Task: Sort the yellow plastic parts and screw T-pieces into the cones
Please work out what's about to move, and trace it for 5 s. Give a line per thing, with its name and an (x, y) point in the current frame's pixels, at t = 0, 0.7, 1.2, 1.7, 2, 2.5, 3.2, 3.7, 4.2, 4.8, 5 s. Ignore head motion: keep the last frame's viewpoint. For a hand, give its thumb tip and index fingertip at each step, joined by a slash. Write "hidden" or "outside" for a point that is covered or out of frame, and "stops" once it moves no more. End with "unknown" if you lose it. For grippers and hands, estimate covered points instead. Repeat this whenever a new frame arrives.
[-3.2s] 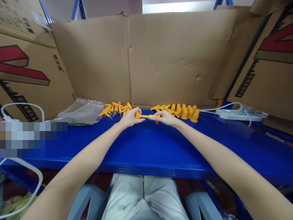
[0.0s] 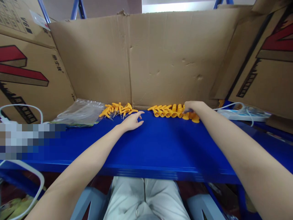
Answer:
yellow plastic cone: (186, 116) (186, 116) (183, 121) (180, 121) (180, 121) (179, 121) (179, 121) (179, 121) (179, 121) (174, 119) (173, 119)
yellow T-piece with metal screw: hidden hidden hidden hidden (107, 111) (107, 108) (119, 104) (131, 116) (133, 117) (133, 115) (130, 106)
left hand: (143, 122)/(145, 114) (143, 122)/(145, 117) (129, 112)/(131, 107) (116, 118)/(117, 112) (114, 117)/(115, 113) (122, 112)/(118, 110) (122, 103)/(122, 101) (133, 115)/(131, 114) (134, 118)/(133, 118) (134, 114)/(133, 115) (130, 108)/(131, 105)
right hand: (182, 113)/(183, 110) (184, 118)/(186, 118) (179, 119)/(183, 120) (176, 120)/(179, 121) (175, 120)/(178, 121) (174, 120)/(177, 120) (174, 121)/(177, 120) (173, 121)/(177, 120) (173, 121)/(177, 120) (168, 122)/(172, 122) (167, 123)/(173, 124)

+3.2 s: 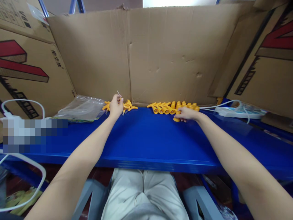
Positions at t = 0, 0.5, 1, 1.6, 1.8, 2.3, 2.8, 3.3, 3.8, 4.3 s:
yellow plastic cone: (177, 117) (177, 117) (177, 117) (172, 115) (171, 116) (159, 114) (153, 114) (152, 115) (151, 113) (151, 113)
yellow T-piece with metal screw: (119, 100) (131, 112) (132, 113) (132, 112) (129, 103) (135, 110) (137, 116) (138, 116) (138, 112) (137, 113)
left hand: (122, 100)/(122, 98) (132, 111)/(131, 111) (134, 114)/(132, 115) (133, 111)/(133, 112) (130, 104)/(131, 102) (135, 112)/(135, 109) (134, 119)/(137, 119) (137, 118)/(140, 116) (138, 114)/(140, 110) (137, 116)/(137, 113)
right hand: (173, 117)/(176, 117) (172, 118)/(175, 116) (171, 117)/(176, 117) (167, 119)/(170, 118) (166, 119)/(172, 120) (161, 116)/(157, 114) (154, 118)/(150, 114) (154, 118)/(149, 114) (152, 115)/(147, 111) (153, 117)/(150, 109)

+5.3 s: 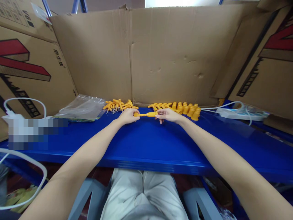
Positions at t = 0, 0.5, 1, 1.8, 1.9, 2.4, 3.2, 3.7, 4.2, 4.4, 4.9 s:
right hand: (153, 117)/(155, 117) (155, 109)/(154, 116) (155, 108)/(156, 119) (154, 112)/(155, 117) (155, 110)/(155, 117) (154, 114)/(154, 115) (154, 112)/(155, 117) (154, 110)/(154, 117) stops

